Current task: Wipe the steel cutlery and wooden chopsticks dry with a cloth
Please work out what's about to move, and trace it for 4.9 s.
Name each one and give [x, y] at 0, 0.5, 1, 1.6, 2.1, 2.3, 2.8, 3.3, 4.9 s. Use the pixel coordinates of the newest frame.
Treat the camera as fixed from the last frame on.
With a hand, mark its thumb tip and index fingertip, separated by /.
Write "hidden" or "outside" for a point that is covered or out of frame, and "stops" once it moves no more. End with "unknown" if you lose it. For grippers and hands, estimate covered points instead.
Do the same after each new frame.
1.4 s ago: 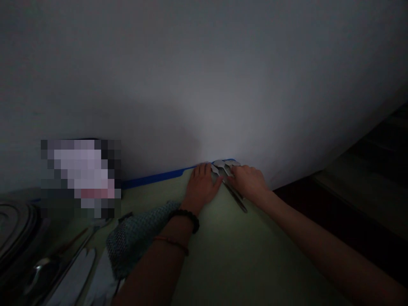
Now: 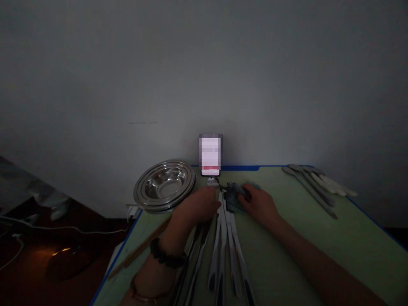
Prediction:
green checked cloth: [237, 196] [243, 186] [252, 181] [237, 187] [253, 179] [259, 170] [253, 177] [246, 184] [286, 125]
long steel spoon: [205, 225] [218, 195] [215, 184] [210, 167] [215, 178] [220, 180] hidden hidden [252, 161]
left hand: [218, 203]/[218, 194] [221, 194]/[217, 189] [223, 195]/[219, 187] [212, 169]/[212, 172] [214, 186]/[218, 189] [217, 184]/[220, 189] [226, 187]/[224, 194] [236, 190]/[233, 196] [246, 168]/[237, 192]
right hand: [240, 194]/[241, 193] [246, 185]/[248, 190] [254, 178]/[255, 187] [240, 186]/[238, 186] [273, 162]/[256, 162] [268, 160]/[258, 158] unknown

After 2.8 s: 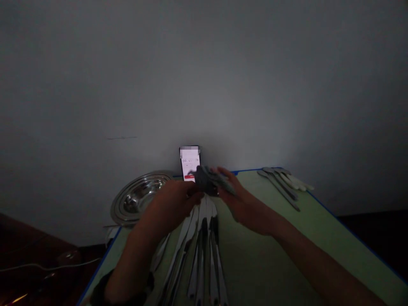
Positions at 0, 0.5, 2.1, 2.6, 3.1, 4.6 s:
green checked cloth: [226, 183] [220, 190] [241, 138] [226, 199] [225, 174] [229, 184]
long steel spoon: hidden hidden [216, 170] [194, 191] [200, 178] [200, 188]
left hand: [199, 194]/[200, 202] [207, 197]/[206, 202] [210, 177]/[206, 198] [186, 190]/[171, 208] [189, 181]/[180, 199] [196, 193]/[190, 205]

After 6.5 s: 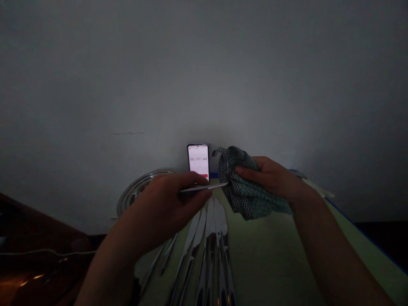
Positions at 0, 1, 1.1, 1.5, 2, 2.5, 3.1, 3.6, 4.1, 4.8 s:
green checked cloth: [244, 184] [244, 175] [245, 184] [243, 187] [242, 193] [235, 170] [227, 172] [221, 200] [237, 198] [233, 196]
long steel spoon: [212, 186] [215, 183] [207, 186] [207, 188] [207, 188] [219, 177] [228, 201] [231, 213] [212, 193] [214, 196]
left hand: [211, 195]/[210, 193] [197, 195]/[192, 210] [190, 193]/[183, 211] [190, 193]/[181, 212] [191, 191]/[184, 209] [216, 183]/[213, 193] [199, 171]/[194, 190] [203, 191]/[198, 201] [185, 180]/[179, 194] [211, 185]/[203, 202]
right hand: [236, 171]/[228, 175] [245, 177]/[234, 171] [247, 185]/[232, 177] [239, 188]/[228, 182] [228, 177]/[227, 183] [239, 150]/[229, 158] [220, 166]/[220, 171] [207, 204]/[206, 203] [232, 204]/[234, 207] [222, 200]/[226, 202]

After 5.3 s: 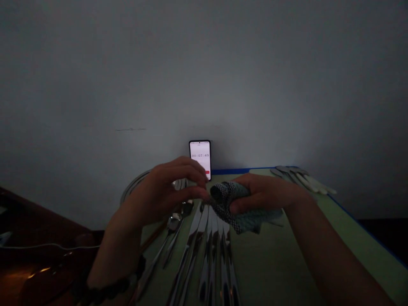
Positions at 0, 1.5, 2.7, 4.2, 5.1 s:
green checked cloth: [237, 209] [238, 193] [238, 194] [258, 202] [252, 201]
long steel spoon: [239, 210] [217, 189] [216, 190] [230, 196] [224, 197]
left hand: [207, 193]/[202, 192] [214, 169]/[206, 189] [216, 173]/[208, 192] [211, 203]/[211, 185] [205, 200]/[194, 224]
right hand: [231, 215]/[225, 211] [220, 192]/[217, 191] [221, 193]/[218, 192] [241, 201]/[234, 202] [241, 208]/[233, 198]

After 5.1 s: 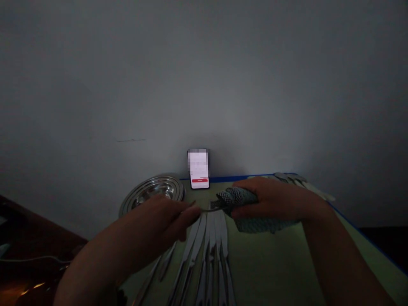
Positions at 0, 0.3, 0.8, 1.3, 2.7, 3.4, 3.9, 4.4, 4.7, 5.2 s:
green checked cloth: [245, 211] [248, 204] [230, 204] [238, 200] [234, 171] [230, 167] [234, 163] [249, 164] [255, 189] [255, 162]
long steel spoon: [218, 207] [221, 192] [211, 195] [207, 181] [197, 180] [203, 182] [209, 181] [216, 180] [224, 194] [219, 184]
left hand: [199, 210]/[189, 234] [192, 190]/[192, 194] [205, 192]/[205, 195] [175, 162]/[177, 174] [199, 185]/[198, 198] [194, 191]/[190, 209] [222, 190]/[225, 200] [209, 191]/[197, 207] [210, 190]/[190, 221] [216, 196]/[198, 222]
right hand: [234, 218]/[228, 208] [232, 198]/[233, 202] [217, 201]/[219, 206] [224, 190]/[227, 198] [249, 149]/[230, 153] [224, 163]/[226, 172] [232, 160]/[229, 159] [245, 167]/[236, 159] [254, 192]/[239, 187] [244, 161]/[243, 156]

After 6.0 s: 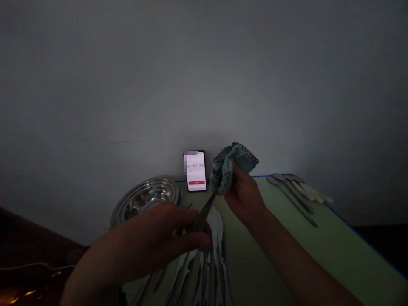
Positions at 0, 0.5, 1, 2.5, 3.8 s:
green checked cloth: [231, 166] [218, 176] [214, 216] [236, 206] [236, 206]
long steel spoon: [210, 202] [215, 172] [189, 203] [214, 192] [290, 188]
left hand: [208, 242]/[207, 243] [204, 213]/[188, 221] [185, 189]/[182, 203] [192, 175]/[192, 187] [247, 234]/[247, 216]
right hand: [230, 159]/[227, 158] [213, 170]/[208, 173] [205, 219]/[199, 220] [242, 180]/[224, 187] [294, 183]/[295, 187]

